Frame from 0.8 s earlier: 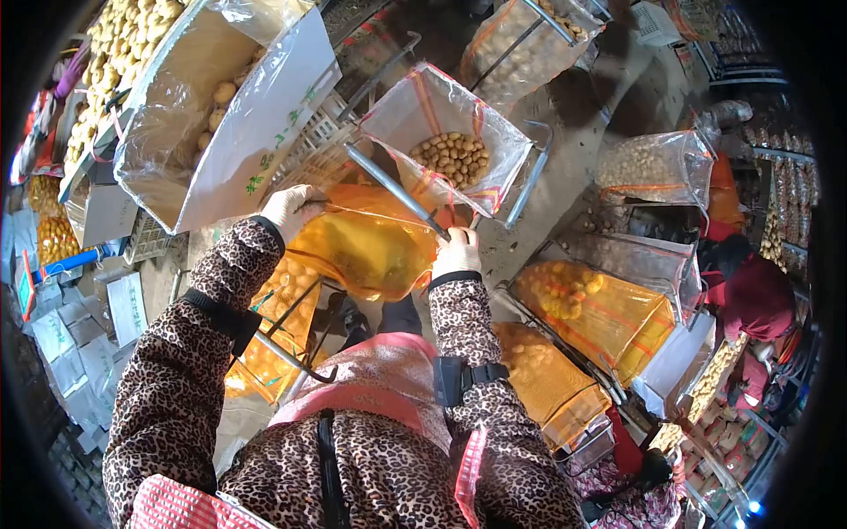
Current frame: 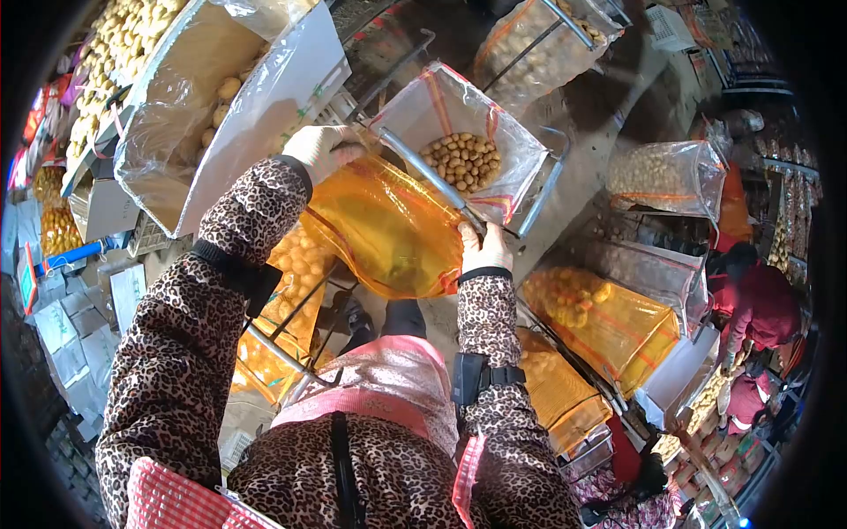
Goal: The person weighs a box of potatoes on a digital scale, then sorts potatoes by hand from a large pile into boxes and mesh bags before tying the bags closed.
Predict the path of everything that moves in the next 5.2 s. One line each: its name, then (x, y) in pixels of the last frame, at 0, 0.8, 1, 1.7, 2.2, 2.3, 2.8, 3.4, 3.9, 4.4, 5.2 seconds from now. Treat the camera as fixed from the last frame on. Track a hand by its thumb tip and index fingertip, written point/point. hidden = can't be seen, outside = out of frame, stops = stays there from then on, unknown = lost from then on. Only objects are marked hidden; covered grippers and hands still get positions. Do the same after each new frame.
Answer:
empty orange mesh bag: (385, 229) (388, 221) (390, 220) (391, 231) (366, 238) (358, 239) (358, 265) (337, 266) (337, 267) (334, 268) (327, 270)
left hand: (357, 154)/(354, 145) (356, 142)/(357, 137) (358, 137)/(354, 131) (328, 195)/(327, 172) (272, 259)/(290, 247) (265, 280)/(279, 260) (266, 307)/(262, 291) (244, 329)/(251, 302) (234, 313)/(250, 286) (234, 310)/(239, 286) (235, 290)/(237, 284)
right hand: (462, 228)/(486, 223) (465, 231)/(479, 226) (457, 231)/(471, 232) (452, 247)/(481, 225) (438, 294)/(428, 265) (429, 310)/(421, 290) (386, 371)/(381, 354) (335, 387)/(342, 345) (322, 386)/(329, 345) (322, 375)/(325, 349) (315, 375)/(323, 355)

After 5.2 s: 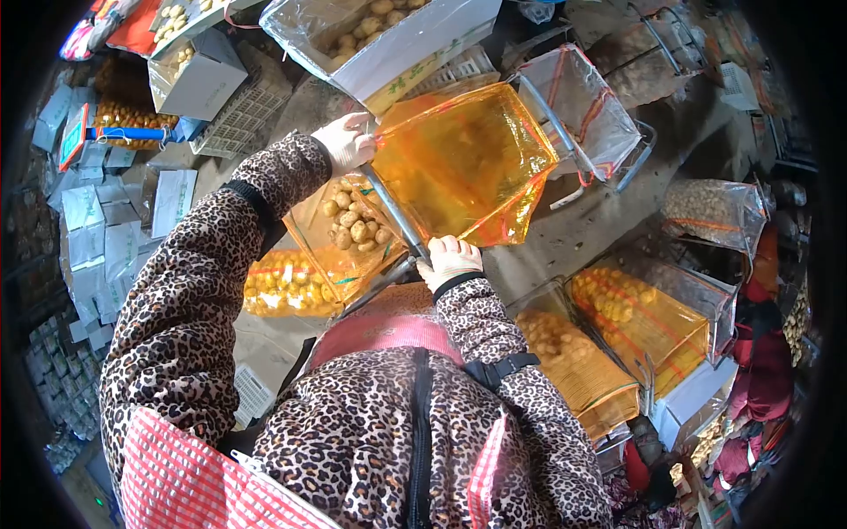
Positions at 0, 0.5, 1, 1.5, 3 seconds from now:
empty orange mesh bag: (459, 167) (463, 158) (474, 154) (458, 158) (515, 177)
left hand: (357, 159)/(363, 153) (369, 154)/(374, 144) (368, 155)/(385, 148) (350, 159)/(346, 152) (501, 167)/(484, 146)
right hand: (420, 265)/(435, 246) (430, 261)/(438, 229) (431, 279)/(445, 221) (490, 250)/(470, 213) (665, 242)/(660, 235)

